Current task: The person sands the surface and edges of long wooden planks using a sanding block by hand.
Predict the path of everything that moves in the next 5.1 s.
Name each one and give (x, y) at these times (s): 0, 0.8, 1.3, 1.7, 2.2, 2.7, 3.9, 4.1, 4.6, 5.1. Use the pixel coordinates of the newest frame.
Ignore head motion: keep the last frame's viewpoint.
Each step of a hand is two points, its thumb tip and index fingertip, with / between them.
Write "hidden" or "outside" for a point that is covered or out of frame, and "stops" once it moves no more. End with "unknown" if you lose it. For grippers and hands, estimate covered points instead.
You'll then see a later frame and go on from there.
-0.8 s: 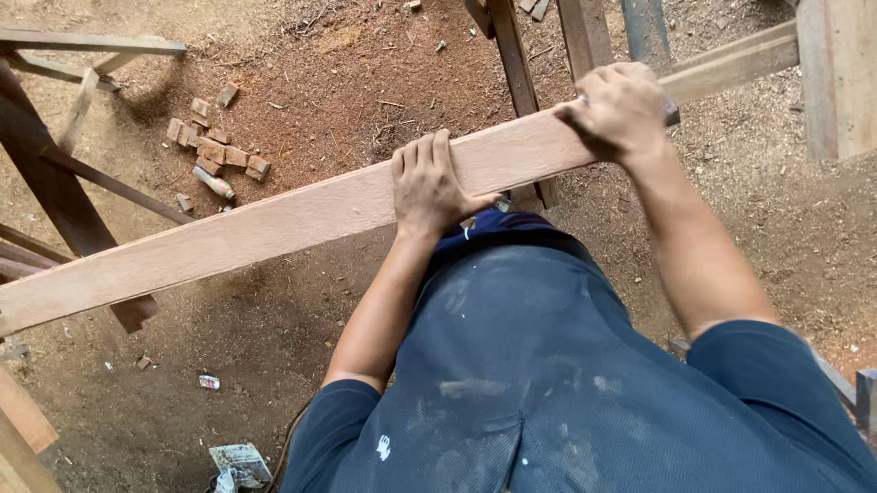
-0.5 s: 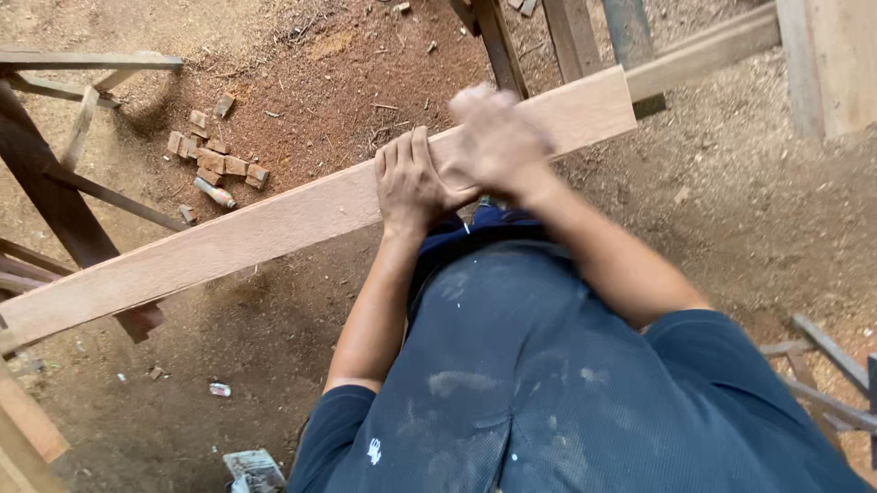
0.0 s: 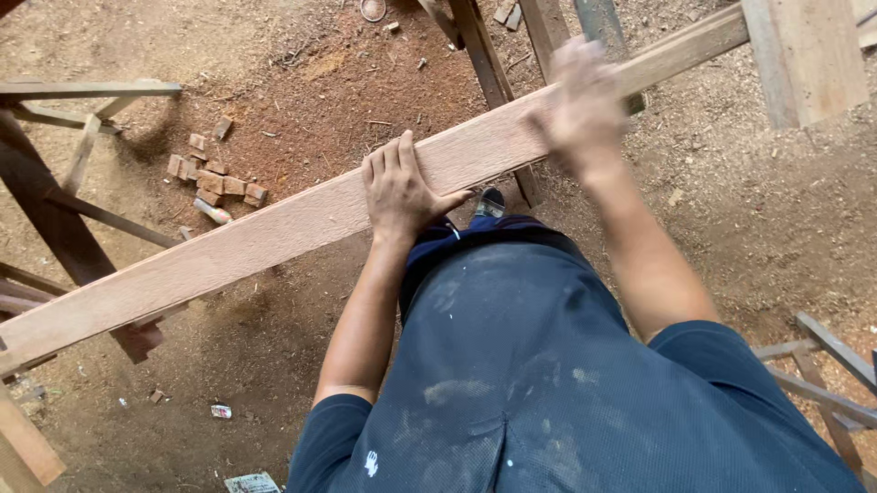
long pale wooden plank: (312, 219) (321, 201) (306, 215) (315, 201) (301, 208) (287, 225) (364, 222) (376, 220) (397, 216) (356, 231)
purple sandpaper pad: (586, 75) (621, 103) (438, 134) (457, 114) (326, 185) (329, 203) (601, 104) (638, 99) (628, 109) (546, 110)
left hand: (472, 196)/(404, 133) (275, 233)/(265, 188) (281, 255)/(279, 206) (287, 232)/(274, 198) (290, 201)/(278, 203) (296, 211)/(282, 215) (523, 173)/(520, 122) (522, 163)/(527, 123) (532, 176)/(522, 122) (506, 199)/(495, 122)
right hand: (517, 115)/(559, 53) (523, 136)/(559, 53) (351, 207)/(387, 159) (438, 127)/(460, 110) (320, 236)/(324, 173) (313, 257)/(309, 187) (583, 143)/(639, 84) (620, 133)/(649, 80) (631, 134)/(625, 98) (532, 144)/(542, 106)

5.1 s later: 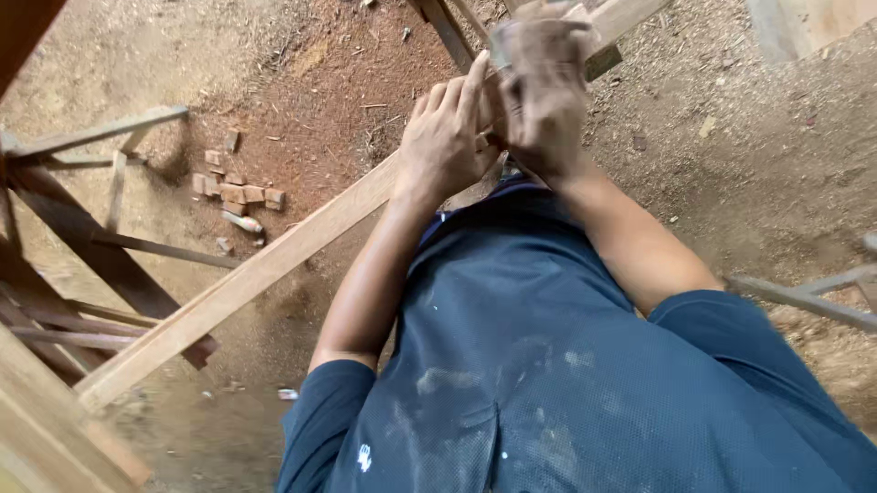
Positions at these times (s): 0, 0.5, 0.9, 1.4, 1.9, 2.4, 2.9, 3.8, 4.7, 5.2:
long pale wooden plank: (343, 212) (322, 197) (322, 180) (344, 205) (306, 174) (323, 196) (322, 183) (216, 248) (237, 220) (252, 211)
purple sandpaper pad: (521, 41) (395, 109) outside (301, 237) (217, 231) (158, 321) (97, 346) (107, 329) (73, 327) (165, 276)
left hand: (496, 151)/(467, 66) (317, 211)/(282, 198) (302, 230)/(240, 217) (330, 237)/(290, 209) (226, 249)/(211, 226) (185, 310)/(176, 295) (165, 321)/(153, 308) (130, 337)/(110, 319) (106, 337)/(85, 323) (164, 292)/(144, 270)
right hand: (511, 84)/(516, 37) (399, 131)/(372, 121) (462, 31)/outside (300, 285)/(275, 214) (284, 159)/(292, 123) (349, 203)/(362, 162) (346, 200)/(348, 142) (204, 285)/(199, 246) (208, 279)/(200, 243) (217, 286)/(198, 238)

